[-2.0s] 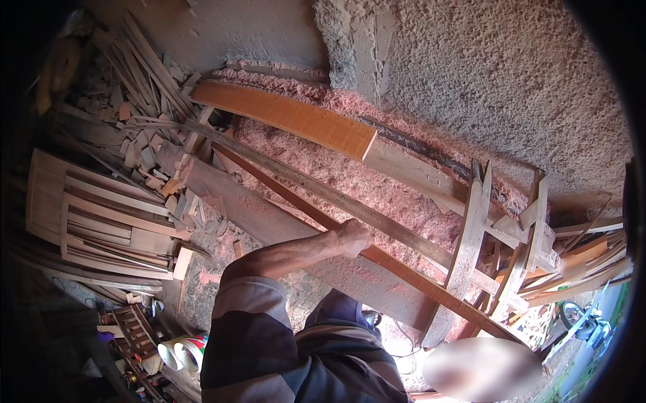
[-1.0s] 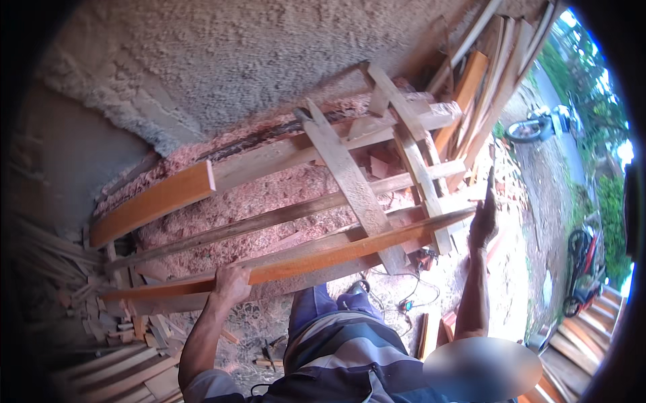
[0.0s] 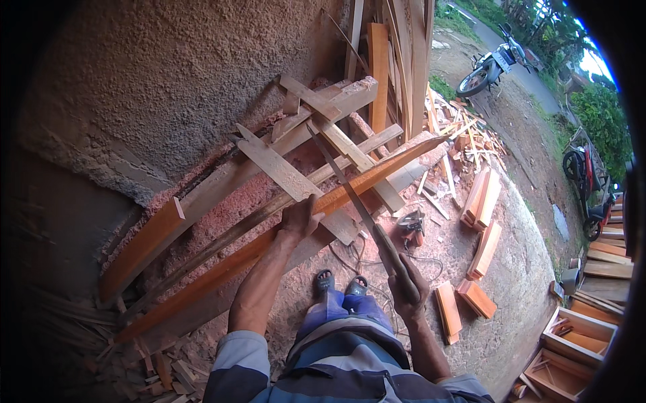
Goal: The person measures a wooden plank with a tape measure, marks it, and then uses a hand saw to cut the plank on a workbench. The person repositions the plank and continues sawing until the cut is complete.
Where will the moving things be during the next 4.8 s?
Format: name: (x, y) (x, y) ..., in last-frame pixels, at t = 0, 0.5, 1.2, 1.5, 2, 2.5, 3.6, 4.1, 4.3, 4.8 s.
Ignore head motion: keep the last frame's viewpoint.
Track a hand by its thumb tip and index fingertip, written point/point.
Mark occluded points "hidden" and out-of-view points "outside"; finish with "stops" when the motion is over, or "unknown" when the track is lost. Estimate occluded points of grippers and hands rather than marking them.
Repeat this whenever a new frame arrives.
long orange wooden plank: (252, 252) (257, 248) (264, 250) (283, 243) (276, 253) (278, 249) (266, 248) (265, 248) (266, 251) (269, 251)
hand saw: (365, 217) (414, 214) (441, 209) (448, 210) (430, 217) (430, 222) (436, 236) (424, 219) (426, 222) (434, 235)
left hand: (322, 215)/(313, 197) (324, 215)/(316, 197) (347, 211)/(335, 199) (374, 197)/(362, 184) (372, 193)/(370, 173) (370, 191)/(374, 172) (362, 194)/(348, 177) (361, 192)/(345, 171) (362, 194)/(347, 178) (362, 196)/(347, 179)
right hand: (389, 278)/(401, 254) (420, 280)/(432, 263) (448, 281)/(461, 265) (460, 274)/(474, 258) (446, 262)/(454, 241) (443, 264)/(449, 242) (449, 283)/(458, 260) (440, 262)/(446, 241) (440, 267)/(449, 244) (449, 277)/(455, 255)

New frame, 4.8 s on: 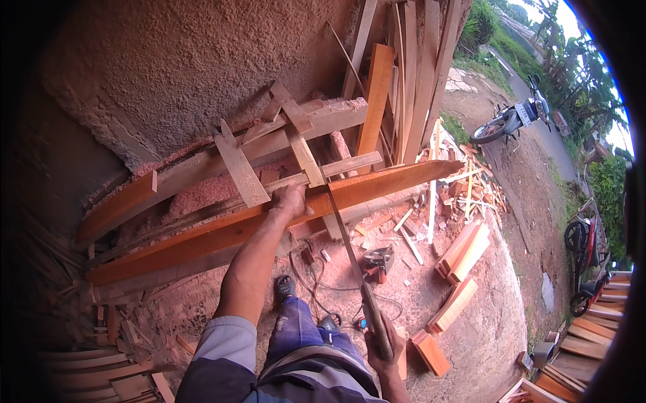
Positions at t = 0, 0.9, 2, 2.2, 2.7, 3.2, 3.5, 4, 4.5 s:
long orange wooden plank: (206, 241) (205, 241) (208, 244) (207, 245) (207, 242) (207, 246) (208, 246) (204, 260) (208, 258)
hand saw: (357, 274) (352, 259) (358, 266) (345, 223) (370, 225) (414, 228) (391, 198) (259, 108) (245, 167)
left hand: (309, 215)/(300, 194) (308, 209)/(300, 190) (311, 210)/(301, 192) (309, 212)/(297, 197) (309, 210)/(302, 184) (311, 212)/(302, 194) (315, 214)/(306, 198) (326, 219)/(325, 206) (323, 221)/(322, 212)
right hand: (361, 324)/(376, 303) (359, 306)/(371, 285) (367, 323)/(379, 301) (348, 262)/(358, 240) (370, 271)/(383, 252) (400, 284)/(423, 267) (408, 263)/(392, 243) (298, 195)/(289, 194) (292, 201)/(281, 207)

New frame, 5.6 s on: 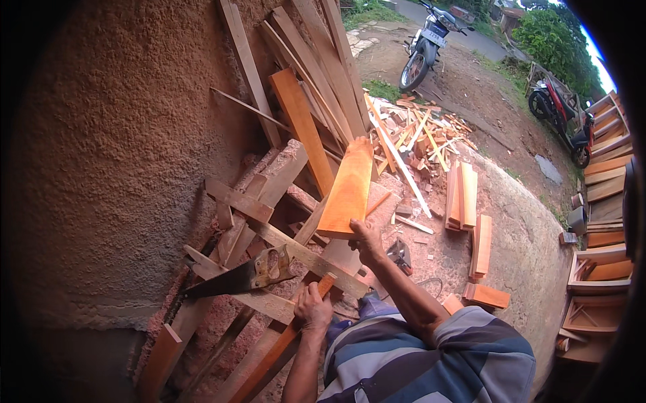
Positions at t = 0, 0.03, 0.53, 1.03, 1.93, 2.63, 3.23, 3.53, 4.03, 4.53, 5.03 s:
long orange wooden plank: (275, 355) (275, 351) (268, 360) (266, 364) (255, 370) (260, 385) (248, 391) (252, 390) (248, 391) (243, 399) (243, 399)
hand saw: (245, 277) (245, 277) (245, 277) (245, 277) (245, 277) (245, 277) (245, 277) (245, 277) (245, 277) (238, 279) (320, 190)
short orange wood offcut: (348, 189) (350, 182) (397, 132) stops
orange pencil: (378, 204) (378, 204) (378, 204) (364, 200) hidden hidden (268, 344) (261, 338) (292, 287) (325, 257) (355, 227)
wide pale board with notched end: (252, 298) (252, 298) (252, 298) (252, 298) (252, 298) (252, 298) (252, 298) (252, 298) (252, 298) (253, 296) (263, 275)
left hand: (327, 294)/(316, 285) (327, 293)/(316, 284) (328, 290)/(315, 281) (336, 283)/(322, 273) (242, 374)/(248, 384) outside/(246, 402) outside (243, 393)/outside (239, 381)/(223, 389) (277, 311)/(266, 306) (289, 289)/(275, 281)
right hand: (352, 220)/(351, 229) (357, 215)/(355, 224) (377, 165)/(381, 149) (371, 199)/(372, 196) (334, 241)/(338, 244) (326, 299)/(328, 289) (277, 355)/(278, 346) (269, 339)/(275, 335) (301, 289)/(298, 277) (289, 285)/(289, 277) (360, 230)/(369, 224)

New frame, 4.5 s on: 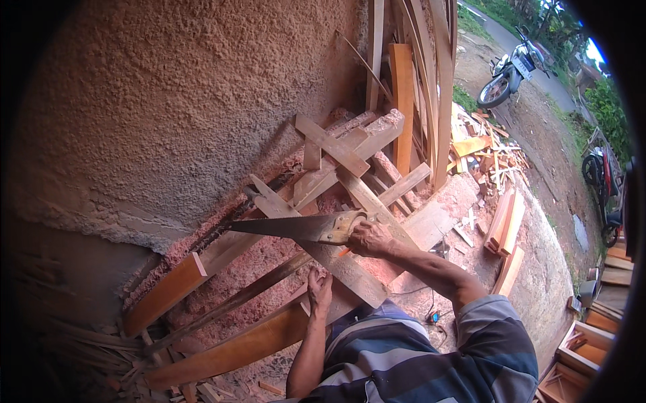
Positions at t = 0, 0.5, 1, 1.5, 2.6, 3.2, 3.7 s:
hand saw: (305, 228) (417, 168) (413, 169) (391, 164) hidden hidden hidden
orange pencil: (403, 232) (435, 214) (436, 212) (330, 266) (241, 305) (228, 338) (235, 353)
long thin grey wooden strip: (268, 281) (268, 281) (268, 281) (253, 294) (201, 328) (204, 356) (227, 361)
wide pale board with notched end: (321, 250) (336, 232) (354, 207) (340, 211) stops
left hand: (329, 274)/(315, 265) (347, 254)/(332, 243) (372, 228)/(352, 224) (248, 297)/(247, 298) (172, 340)/(176, 341) (157, 382)/(159, 378) (173, 367)/(177, 372)
right hand: (354, 250)/(356, 242) (435, 219)/(445, 216) (437, 213)/(442, 208) (339, 264)/(328, 251) (255, 304)/(244, 295) (240, 338)/(224, 324) (246, 357)/(237, 344)

